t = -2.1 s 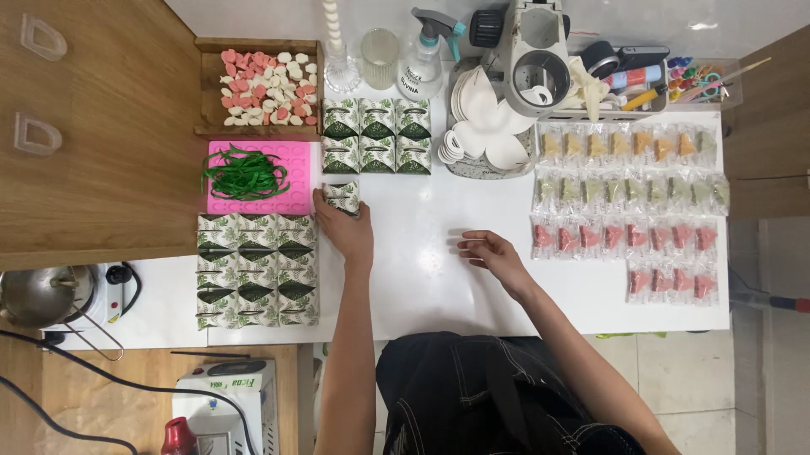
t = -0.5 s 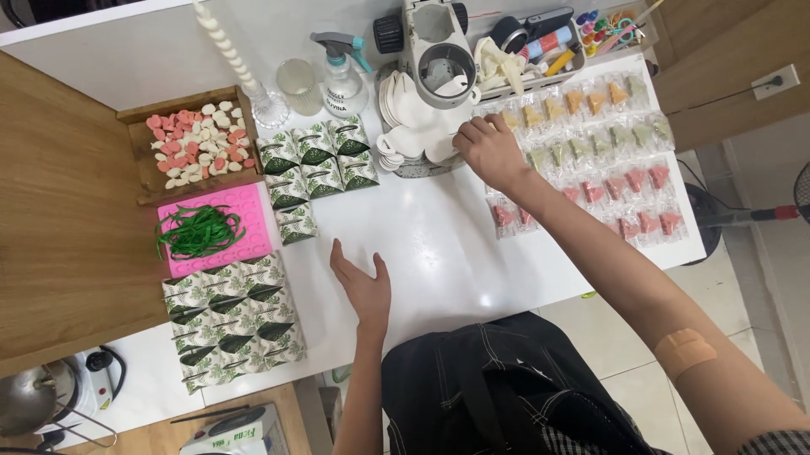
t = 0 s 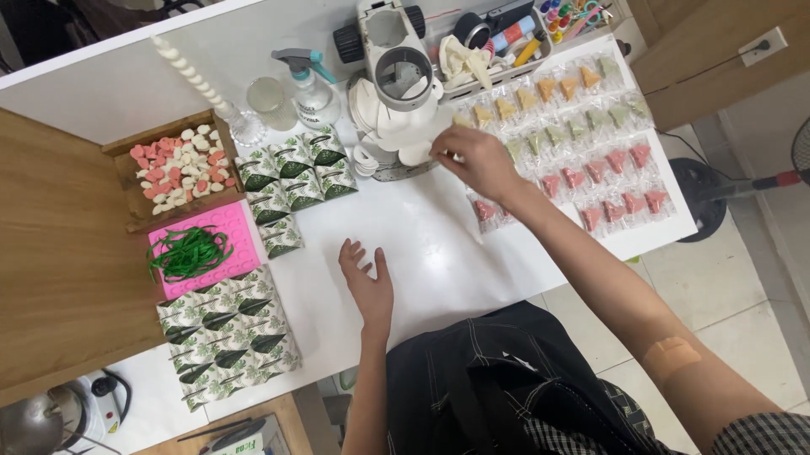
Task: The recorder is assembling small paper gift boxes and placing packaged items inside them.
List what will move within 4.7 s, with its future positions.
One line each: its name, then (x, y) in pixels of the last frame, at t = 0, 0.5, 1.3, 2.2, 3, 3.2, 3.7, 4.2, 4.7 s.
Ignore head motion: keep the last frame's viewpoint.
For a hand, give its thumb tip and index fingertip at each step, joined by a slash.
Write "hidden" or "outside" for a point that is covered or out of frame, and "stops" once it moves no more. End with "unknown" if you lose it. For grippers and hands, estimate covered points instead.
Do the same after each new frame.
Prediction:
leaf-patterned paper gift box: (411, 133) (425, 235) (405, 236) (419, 231) stops
pink item in clear packet: (592, 217) (592, 217) (578, 214) (454, 230) (422, 235) (422, 234) (420, 235) hidden hidden
left hand: (381, 254)/(345, 240) (436, 266)/(430, 256) (414, 273)/(385, 266) (399, 255)/(375, 251) (418, 233)/(365, 234) (415, 232)/(365, 234) (415, 236)/(391, 224) (416, 242)/(401, 217) (429, 248)/(422, 219)
right hand: (438, 158)/(437, 153) (480, 268)/(475, 256) (578, 218)/(572, 233) (465, 232)/(463, 220) (448, 233)/(467, 209) (453, 247)/(478, 236) (440, 241)/(443, 230) (428, 250)/(429, 222) (430, 242)/(426, 230)

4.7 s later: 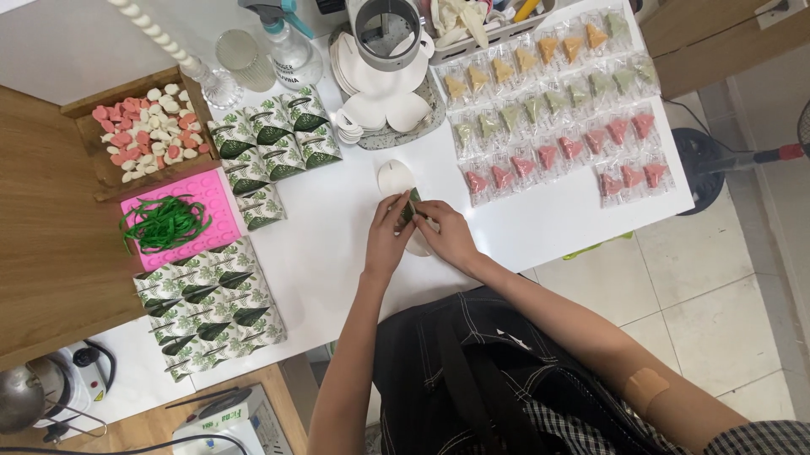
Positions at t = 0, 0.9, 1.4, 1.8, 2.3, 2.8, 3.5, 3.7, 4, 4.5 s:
leaf-patterned paper gift box: (405, 210) (402, 213) (402, 217) (402, 217) (406, 215) (405, 216) (400, 220) (408, 221) (417, 222) (406, 226)
left hand: (416, 222)/(408, 191) (397, 223)/(395, 226) (393, 239)/(365, 212) (401, 234)/(396, 220) (403, 222)/(401, 215) (412, 224)/(396, 206) (398, 239)/(366, 226) (401, 226)/(393, 209) (409, 232)/(403, 217) (409, 233)/(404, 229)
right hand: (417, 216)/(413, 203) (412, 220)/(412, 215) (412, 219)/(409, 217) (414, 221)/(411, 215) (422, 215)/(411, 201) (419, 216)/(407, 201) (404, 221)/(403, 217) (417, 222)/(414, 215) (423, 219)/(420, 211) (417, 220)/(409, 211)

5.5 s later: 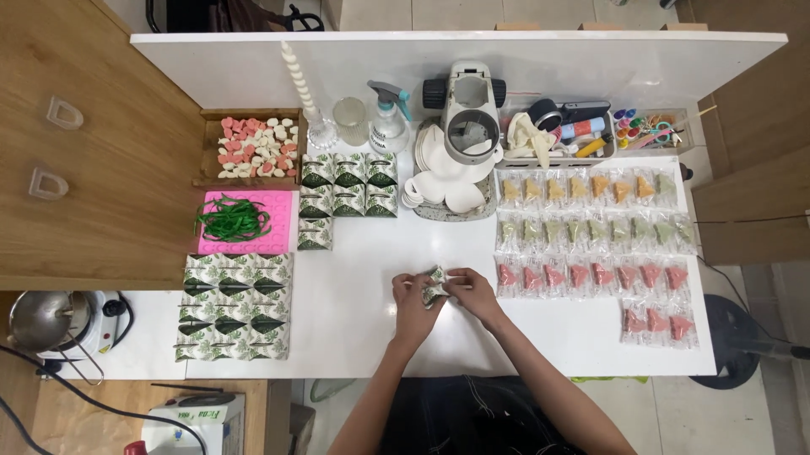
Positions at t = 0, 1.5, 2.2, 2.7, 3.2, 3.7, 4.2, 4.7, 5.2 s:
leaf-patterned paper gift box: (435, 286) (347, 230) (360, 225) stops
leaf-patterned paper gift box: hidden (457, 176) (457, 176) (457, 180) (438, 258) (437, 261) (439, 258) (444, 262) (439, 270)
pink item in clear packet: (634, 322) (634, 322) (634, 322) (634, 322) (634, 322) (634, 322) (633, 298) (520, 267) (454, 263)
left hand: (444, 300)/(431, 281) (359, 247)/(345, 240) (406, 276)/(387, 272) (409, 282)/(400, 275) (406, 297)/(416, 302) (412, 286)/(395, 280) (412, 283)/(401, 277) (417, 287)/(398, 287) (438, 273)/(405, 277)
right hand: (448, 286)/(448, 275) (371, 248)/(372, 233) (498, 206)/(498, 206) (473, 220)/(467, 214) (471, 309)/(460, 288) (639, 324)/(640, 330) (632, 294)/(630, 293) (526, 273)/(529, 264) (450, 266)/(469, 256)

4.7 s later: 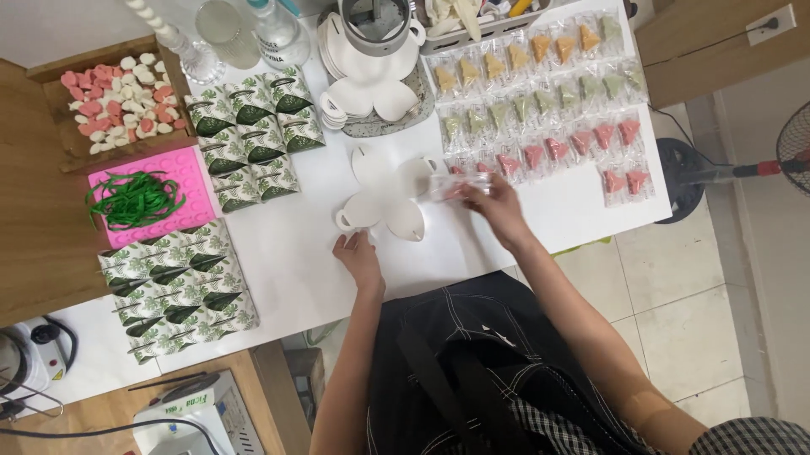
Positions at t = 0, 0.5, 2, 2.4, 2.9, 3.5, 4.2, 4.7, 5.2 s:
pink item in clear packet: (456, 188) (388, 199) hidden hidden hidden hidden hidden hidden hidden
left hand: (361, 231)/(343, 236) (379, 211)/(346, 224) (388, 208)/(362, 179) (396, 213)/(375, 180) (394, 217)/(384, 183) (357, 225)/(326, 205) (386, 218)/(385, 199) (388, 214)/(385, 200) (396, 208)/(388, 201)
right hand: (467, 188)/(469, 176) (390, 200)/(408, 182) (397, 210)/(393, 183) (400, 215)/(388, 193) (390, 210)/(391, 200) (395, 209)/(391, 205) (403, 203)/(397, 194) (404, 202)/(401, 195) (406, 197)/(403, 183)

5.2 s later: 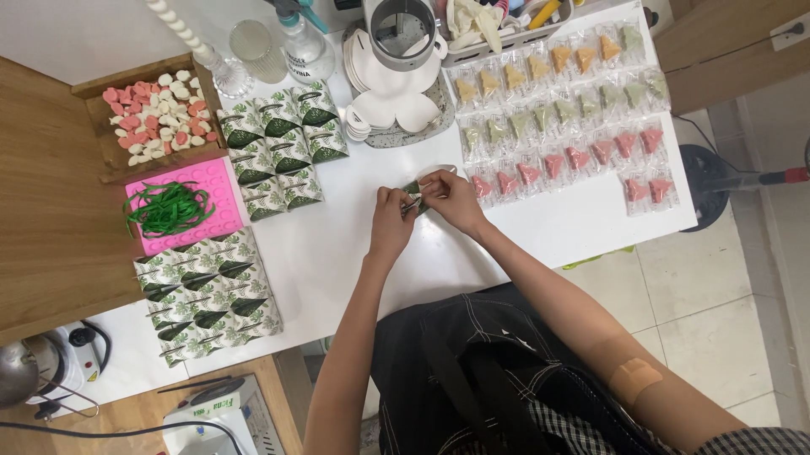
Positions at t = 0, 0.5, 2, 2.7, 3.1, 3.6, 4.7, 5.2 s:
leaf-patterned paper gift box: (414, 198) (413, 200) (415, 205) (413, 204) (405, 208) (347, 190) (331, 172) (331, 172)
left hand: (414, 209)/(406, 201) (414, 210)/(402, 198) (411, 214)/(408, 206) (415, 216)/(410, 206) (409, 216)/(379, 211) (348, 199)/(352, 208) (372, 207)/(366, 211) (386, 226)/(378, 223)
right hand: (425, 198)/(421, 184) (426, 198)/(426, 183) (430, 207)/(426, 201) (428, 199)/(428, 203) (422, 209)/(419, 193) (366, 193)/(363, 174) (368, 144)/(375, 98) (377, 133)/(373, 126)

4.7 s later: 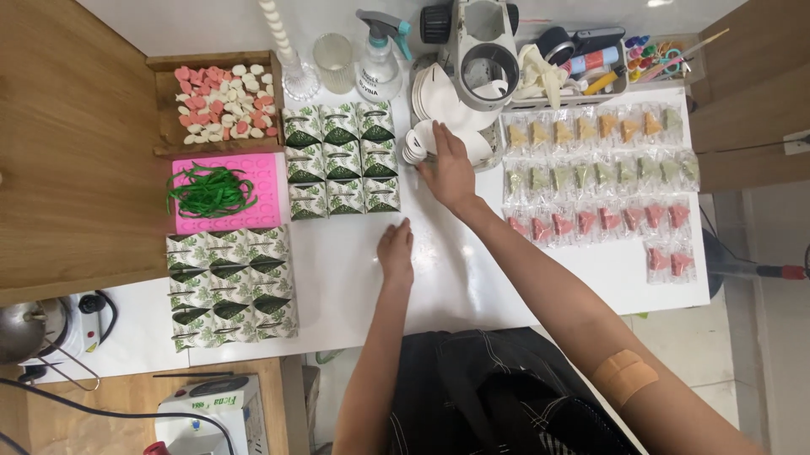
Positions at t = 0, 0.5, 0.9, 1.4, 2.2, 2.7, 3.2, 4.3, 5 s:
unfolded white petal-shaped paper box: (458, 129) (446, 119) (449, 142) (466, 221) (465, 221) (471, 210) (439, 225) (415, 225) (423, 228)
pink item in clear packet: (658, 260) (658, 260) (658, 260) (658, 260) (658, 260) (654, 237) (560, 218) (426, 224) (428, 224)
left hand: (405, 222)/(396, 226) (417, 243)/(407, 239) (397, 239)/(408, 238) (451, 256)/(440, 260) (449, 251)/(416, 237) (464, 237)/(437, 223) (440, 273)/(433, 280) (387, 235)/(366, 240) (416, 226)/(373, 226)
right hand: (422, 162)/(438, 121) (431, 153)/(429, 146) (473, 174)/(473, 159) (492, 277)/(481, 249) (642, 241)/(638, 247) (632, 237)/(633, 242) (526, 227)/(531, 205) (424, 226)/(443, 196) (435, 226)/(455, 209)

